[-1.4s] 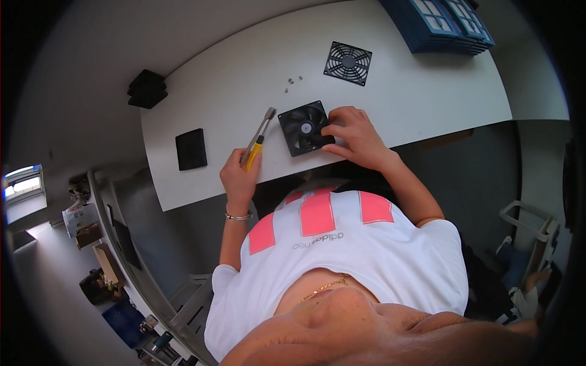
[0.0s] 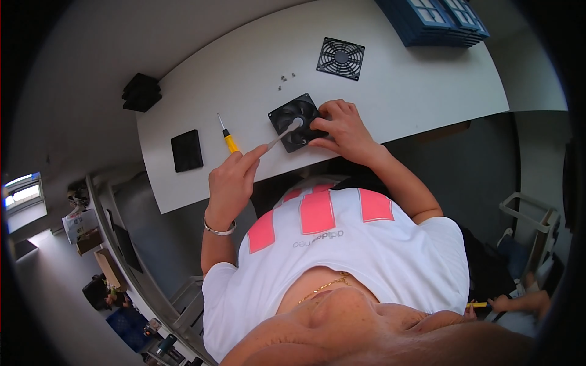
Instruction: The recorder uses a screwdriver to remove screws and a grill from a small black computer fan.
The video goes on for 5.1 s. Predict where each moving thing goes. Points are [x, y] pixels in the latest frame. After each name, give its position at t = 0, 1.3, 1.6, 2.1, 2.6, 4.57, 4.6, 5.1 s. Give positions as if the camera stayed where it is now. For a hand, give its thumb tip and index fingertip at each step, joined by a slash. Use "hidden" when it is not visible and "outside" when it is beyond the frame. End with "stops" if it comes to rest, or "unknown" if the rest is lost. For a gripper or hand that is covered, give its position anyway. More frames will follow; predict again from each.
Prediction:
small black computer fan: [298, 123] [303, 121] [313, 125] [335, 105] [327, 104] [296, 123] [295, 124] [294, 138]
gray toothbrush: [272, 144] [256, 121] [260, 125] [275, 131] [286, 141] hidden hidden hidden
left hand: [257, 158]/[266, 144] [252, 140]/[251, 123] [259, 144]/[256, 129] [269, 149]/[268, 133] [276, 151]/[279, 135] [222, 125]/[256, 100] [221, 127]/[257, 101] [223, 135]/[264, 118]
right hand: [313, 145]/[316, 128] [319, 141]/[323, 125] [324, 124]/[333, 118] [344, 92]/[348, 99] [345, 131]/[348, 100] [310, 147]/[316, 92] [309, 148]/[314, 94] [308, 156]/[310, 105]

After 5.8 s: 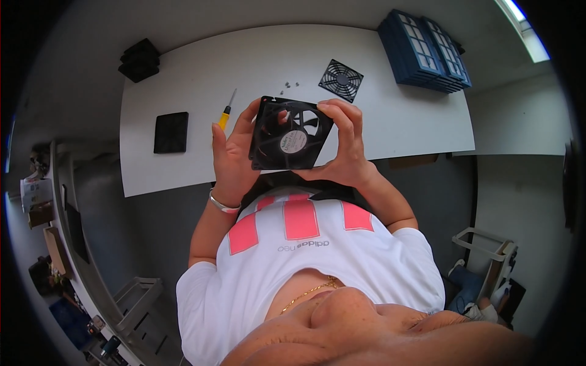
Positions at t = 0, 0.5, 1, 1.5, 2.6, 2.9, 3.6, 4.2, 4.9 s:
small black computer fan: [291, 135] [274, 143] [252, 187] [289, 137] [303, 118] [303, 115] [310, 120] [331, 113] [275, 139]
left hand: [204, 124]/[260, 100] [182, 119]/[233, 93] [152, 145]/[206, 110] [214, 167]/[257, 112] [287, 196]/[281, 129] [233, 216]/[227, 142] [311, 199]/[297, 130] [276, 175]/[287, 150] [162, 171]/[213, 93]
right hand: [297, 161]/[320, 108] [287, 168]/[315, 105] [274, 186]/[294, 147] [290, 163]/[328, 103] [357, 140]/[286, 124] [363, 161]/[274, 125] [357, 154]/[287, 121] [362, 151]/[304, 104] [273, 172]/[316, 100]

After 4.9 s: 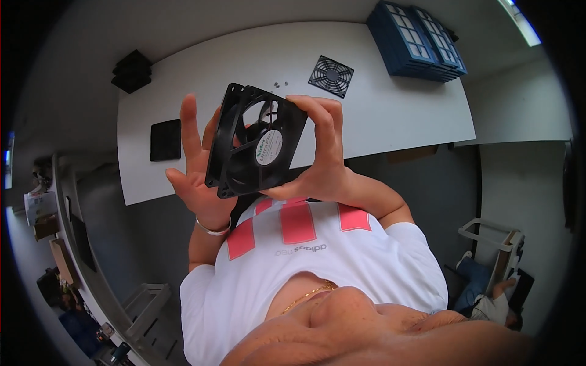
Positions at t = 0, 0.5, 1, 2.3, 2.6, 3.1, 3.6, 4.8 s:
small black computer fan: [256, 142] [249, 169] [241, 184] [265, 122] [266, 119] [251, 129] [268, 140] [238, 168]
left hand: [149, 182]/[195, 102] [133, 189]/[173, 121] [146, 170]/[159, 124] [221, 142]/[226, 118] [222, 134]/[239, 120] [206, 133]/[228, 120] [225, 138]/[233, 121] [161, 175]/[184, 142]
right hand: [259, 174]/[293, 98] [260, 185]/[305, 112] [253, 201]/[300, 136] [267, 153]/[296, 91] [279, 157]/[301, 83] [341, 93]/[291, 94] [351, 95]/[282, 114] [340, 122]/[277, 156]

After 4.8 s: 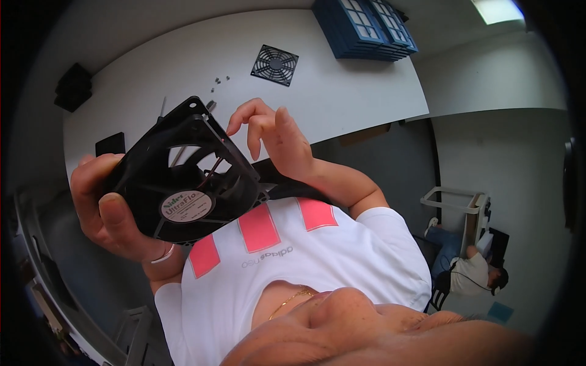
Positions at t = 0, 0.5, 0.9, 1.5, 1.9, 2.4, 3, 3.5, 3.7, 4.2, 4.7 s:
small black computer fan: [185, 178] [203, 170] [212, 162] [191, 179] [233, 150] [232, 145] [236, 150] [277, 104] [258, 119] [256, 126] [253, 128]
gray toothbrush: [190, 135] [190, 135] [190, 135] [190, 135] [190, 135] [190, 135] [190, 135] [193, 133] [194, 137] [197, 136] [218, 137]
left hand: [106, 202]/[126, 157] [136, 196]/[140, 153] [148, 184]/[144, 145] [126, 202]/[132, 165] [206, 130]/[198, 135] [205, 125]/[203, 134] [211, 128]/[211, 132] [201, 147]/[192, 132] [192, 147]/[185, 134] [191, 151]/[189, 139] [210, 155]/[215, 139]
right hand: [290, 112]/[226, 157] [314, 115]/[240, 70] [324, 117]/[253, 78] [298, 119]/[232, 111] [284, 121]/[233, 108] [266, 114]/[233, 122] [262, 112]/[226, 124] [274, 115]/[272, 87] [257, 145]/[243, 115] [266, 150]/[263, 97] [260, 150]/[259, 115]

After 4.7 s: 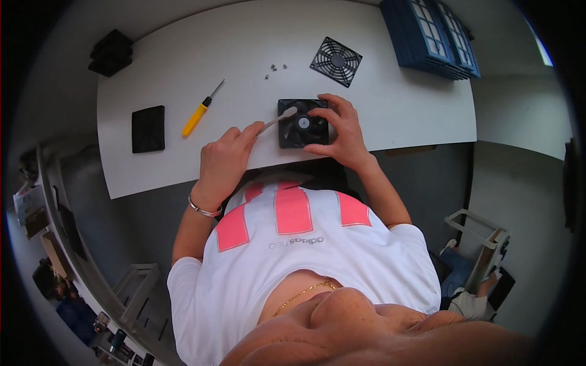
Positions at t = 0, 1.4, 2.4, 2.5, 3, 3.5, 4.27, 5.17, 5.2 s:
left hand: [255, 144]/[262, 128] [254, 128]/[260, 116] [257, 140]/[266, 126] [260, 141]/[271, 127] [253, 138]/[263, 125] [256, 133]/[263, 122] [257, 139]/[263, 127] [260, 140]/[268, 128] [261, 138]/[268, 127]

